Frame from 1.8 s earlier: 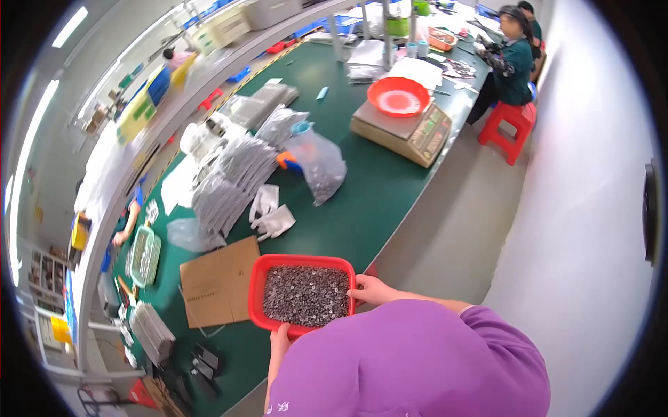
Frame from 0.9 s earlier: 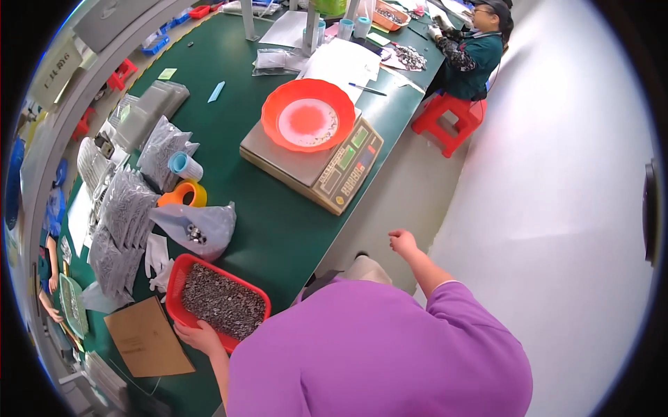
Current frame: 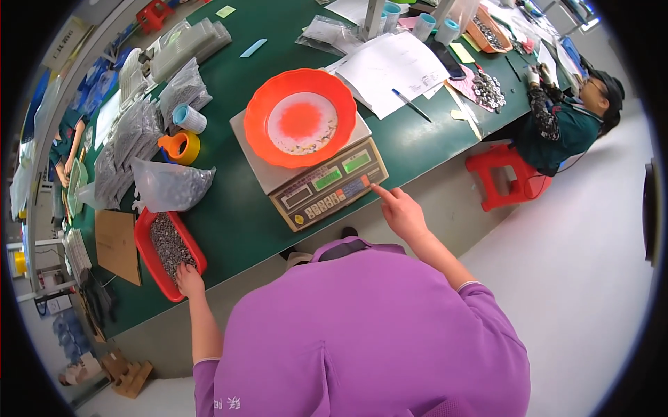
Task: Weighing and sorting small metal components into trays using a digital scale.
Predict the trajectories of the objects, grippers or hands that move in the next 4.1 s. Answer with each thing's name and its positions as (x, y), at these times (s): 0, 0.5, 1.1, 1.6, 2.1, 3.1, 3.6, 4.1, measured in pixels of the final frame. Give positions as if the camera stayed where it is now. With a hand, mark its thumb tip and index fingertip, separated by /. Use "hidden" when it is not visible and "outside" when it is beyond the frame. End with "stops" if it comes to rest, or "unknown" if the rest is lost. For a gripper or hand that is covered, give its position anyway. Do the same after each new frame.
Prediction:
red rectangular tray of metal parts: (170, 248) (170, 248) (170, 248) (170, 248) (173, 244) (187, 244) stops
translucent plastic bag of metal rings: (171, 186) (171, 186) (171, 186) (171, 186) (171, 186) (171, 186) (170, 183) (163, 171)
handful of small metal nuts: hidden hidden hidden hidden (186, 249) (210, 251) stops
left hand: (188, 265)/(182, 263) (188, 266)/(181, 262) (189, 266)/(181, 262) (205, 252)/(180, 247) (200, 253)/(190, 247) (200, 242)/(206, 241) (211, 239)/(216, 240) (207, 242)/(212, 243)
right hand: (388, 205)/(377, 186) (372, 208)/(359, 189) (364, 214)/(345, 191) (334, 238)/(328, 232) (233, 258)/(235, 240) (230, 211)/(221, 200) (184, 191)/(168, 174) (178, 183)/(181, 178)

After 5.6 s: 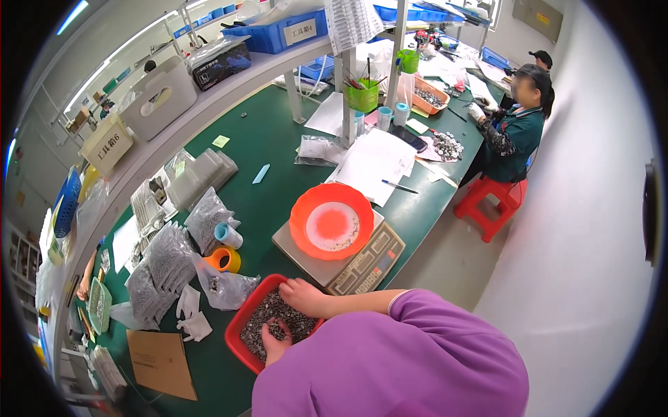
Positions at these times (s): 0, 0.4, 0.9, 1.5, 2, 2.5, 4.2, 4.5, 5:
handful of small metal nuts: (277, 330) (271, 320) (267, 333) (270, 341) (272, 341) (278, 340) (277, 337) (273, 339) (275, 348)
left hand: (267, 323)/(271, 320) (258, 312)/(266, 310) (259, 323)/(265, 322) (265, 334)/(270, 331) (267, 334)/(271, 330) (269, 327)/(277, 325) (273, 326)/(278, 319) (269, 326)/(275, 320) (270, 333)/(277, 331)
right hand: (293, 300)/(288, 294) (276, 309)/(276, 319) (286, 320)/(280, 314) (289, 311)/(277, 307) (301, 264)/(292, 255) (285, 314)/(279, 318) (287, 307)/(276, 316) (286, 310)/(274, 319) (275, 344)/(262, 337)

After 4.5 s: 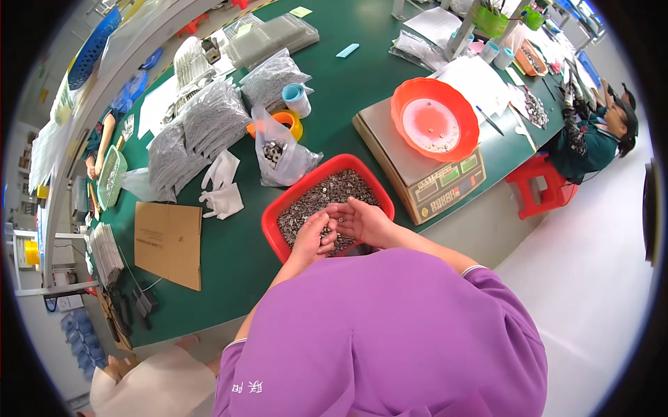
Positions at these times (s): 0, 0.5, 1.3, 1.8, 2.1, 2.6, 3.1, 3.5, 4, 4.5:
left hand: (325, 214)/(334, 209) (320, 223)/(327, 223) (326, 208)/(337, 210) (317, 210)/(325, 211) (320, 209)/(330, 211) (328, 210)/(336, 207) (326, 209)/(333, 205) (317, 211)/(328, 209) (325, 209)/(337, 207) (322, 210)/(334, 206)
right hand: (350, 200)/(330, 208) (329, 238)/(315, 226) (337, 206)/(325, 206) (344, 205)/(332, 193) (337, 215)/(320, 204) (359, 187)/(341, 191) (350, 206)/(336, 197) (387, 168)/(376, 154) (380, 162)/(372, 154) (349, 198)/(329, 204)

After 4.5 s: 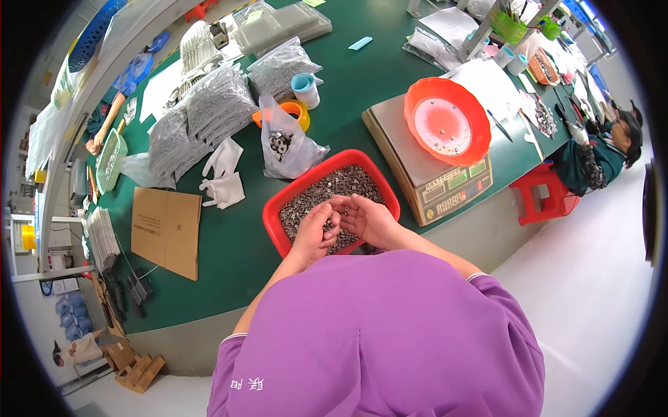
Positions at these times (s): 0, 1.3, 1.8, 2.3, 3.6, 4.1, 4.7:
left hand: (327, 206)/(339, 203) (326, 211)/(337, 206) (323, 213)/(331, 207) (323, 220)/(325, 211) (321, 217)/(325, 209) (322, 210)/(332, 209) (329, 211)/(341, 207)
right hand: (355, 196)/(333, 200) (366, 183)/(355, 182) (350, 205)/(336, 200) (373, 193)/(356, 181) (373, 181)/(364, 171) (429, 139)/(429, 128) (351, 198)/(332, 208)

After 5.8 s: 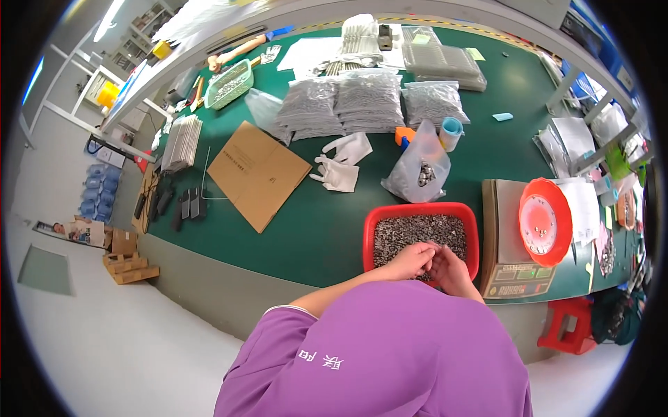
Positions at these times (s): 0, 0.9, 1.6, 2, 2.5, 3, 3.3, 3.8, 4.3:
handful of small metal nuts: (424, 265) (410, 255) (415, 259) (391, 254) (417, 255) (409, 251) (400, 255) (418, 257) (410, 252)
left hand: (433, 251)/(440, 254) (414, 248)/(424, 245) (425, 247)/(434, 246) (401, 245)/(406, 244) (426, 241)/(435, 245) (418, 240)/(427, 239) (409, 241)/(415, 242) (429, 242)/(438, 243) (421, 236)/(430, 240)
right hand: (447, 246)/(431, 243) (517, 230)/(519, 217) (444, 244)/(430, 238) (516, 233)/(516, 218) (458, 236)/(441, 231) (450, 244)/(443, 233) (533, 229)/(533, 216) (446, 240)/(427, 236) (452, 241)/(443, 230)

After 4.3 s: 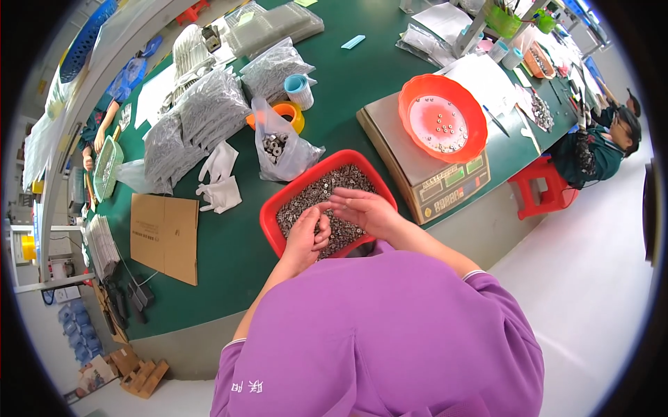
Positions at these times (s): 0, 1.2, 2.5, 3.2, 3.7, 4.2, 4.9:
left hand: (317, 209)/(330, 207) (324, 212)/(339, 207) (312, 221)/(319, 221) (328, 219)/(338, 213) (330, 221)/(340, 202) (326, 219)/(333, 213) (331, 218)/(342, 211)
right hand: (353, 195)/(338, 189) (349, 196)/(329, 202) (375, 176)/(364, 165) (352, 186)/(336, 191) (349, 198)/(329, 203) (435, 129)/(428, 119) (349, 198)/(327, 203)

